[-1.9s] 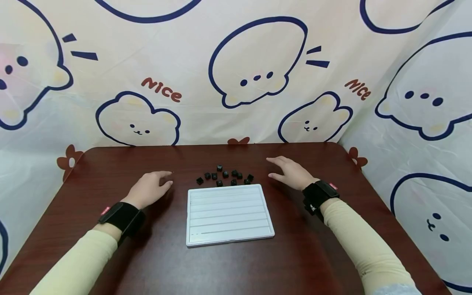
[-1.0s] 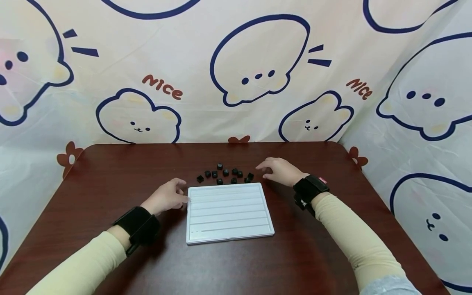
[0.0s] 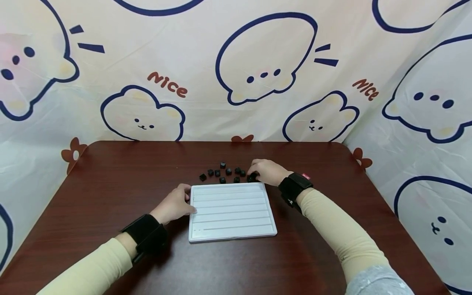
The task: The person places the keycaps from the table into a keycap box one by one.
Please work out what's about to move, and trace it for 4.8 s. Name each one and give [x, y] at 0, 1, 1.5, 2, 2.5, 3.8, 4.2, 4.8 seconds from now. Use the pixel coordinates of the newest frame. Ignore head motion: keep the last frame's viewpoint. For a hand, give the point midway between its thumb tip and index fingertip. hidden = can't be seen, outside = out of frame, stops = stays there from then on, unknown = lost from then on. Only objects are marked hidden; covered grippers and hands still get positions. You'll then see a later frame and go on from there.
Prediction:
black keycap: [254, 175] [254, 173] [255, 169] [253, 170] [247, 172] [204, 195] [199, 196] [196, 196]
right hand: [260, 178] [258, 177] [259, 174] [258, 173] [252, 174] [211, 197] [205, 198] [203, 198]

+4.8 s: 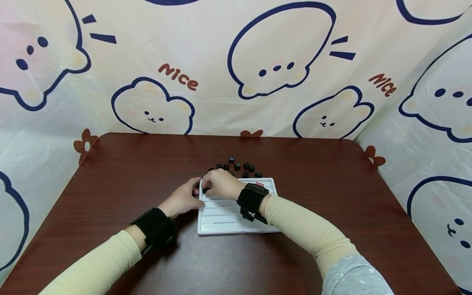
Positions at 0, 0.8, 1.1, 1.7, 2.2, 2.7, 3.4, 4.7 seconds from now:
right hand: [212, 193] [212, 193] [214, 194] [221, 188] [239, 179] [260, 172] stops

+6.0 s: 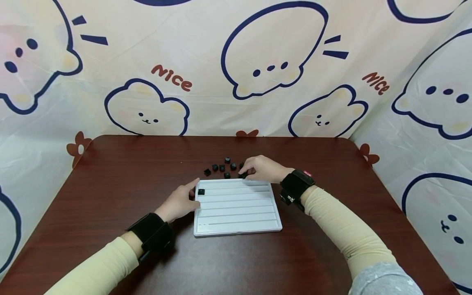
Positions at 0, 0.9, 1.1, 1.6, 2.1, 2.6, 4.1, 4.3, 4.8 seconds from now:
black keycap: [244, 175] [231, 181] [226, 183] [219, 185] [212, 189] [210, 190] stops
right hand: [251, 177] [236, 184] [232, 186] [225, 188] [219, 191] [216, 191] [214, 193] [215, 193] [218, 190]

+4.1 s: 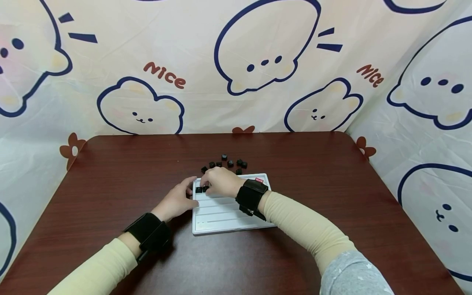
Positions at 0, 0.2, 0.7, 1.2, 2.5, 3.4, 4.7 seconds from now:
black keycap: [244, 165] [244, 165] [244, 165] hidden [244, 164] [245, 166] [236, 173]
right hand: [211, 191] [212, 191] [214, 187] [238, 166] [251, 166] [253, 167] [243, 175]

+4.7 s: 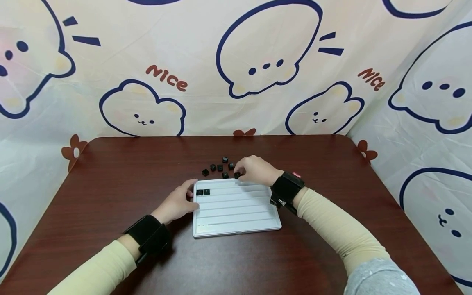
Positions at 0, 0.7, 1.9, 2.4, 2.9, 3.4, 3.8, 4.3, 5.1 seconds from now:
black keycap: [237, 175] [229, 182] [214, 189] stops
right hand: [244, 177] [237, 184] [222, 191] [221, 192] [220, 192] [220, 192] [223, 187] [241, 170] [247, 173]

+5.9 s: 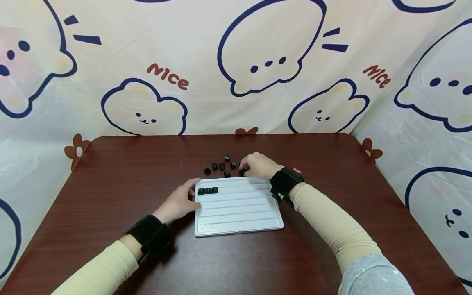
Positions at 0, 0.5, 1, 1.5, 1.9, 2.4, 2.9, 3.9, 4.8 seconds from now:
black keycap: [242, 172] [241, 172] [240, 173] [239, 175] [233, 179] [227, 183] [223, 187] stops
right hand: [250, 172] [248, 173] [247, 175] [246, 177] [241, 181] [235, 185] [231, 189] [228, 191] [228, 191]

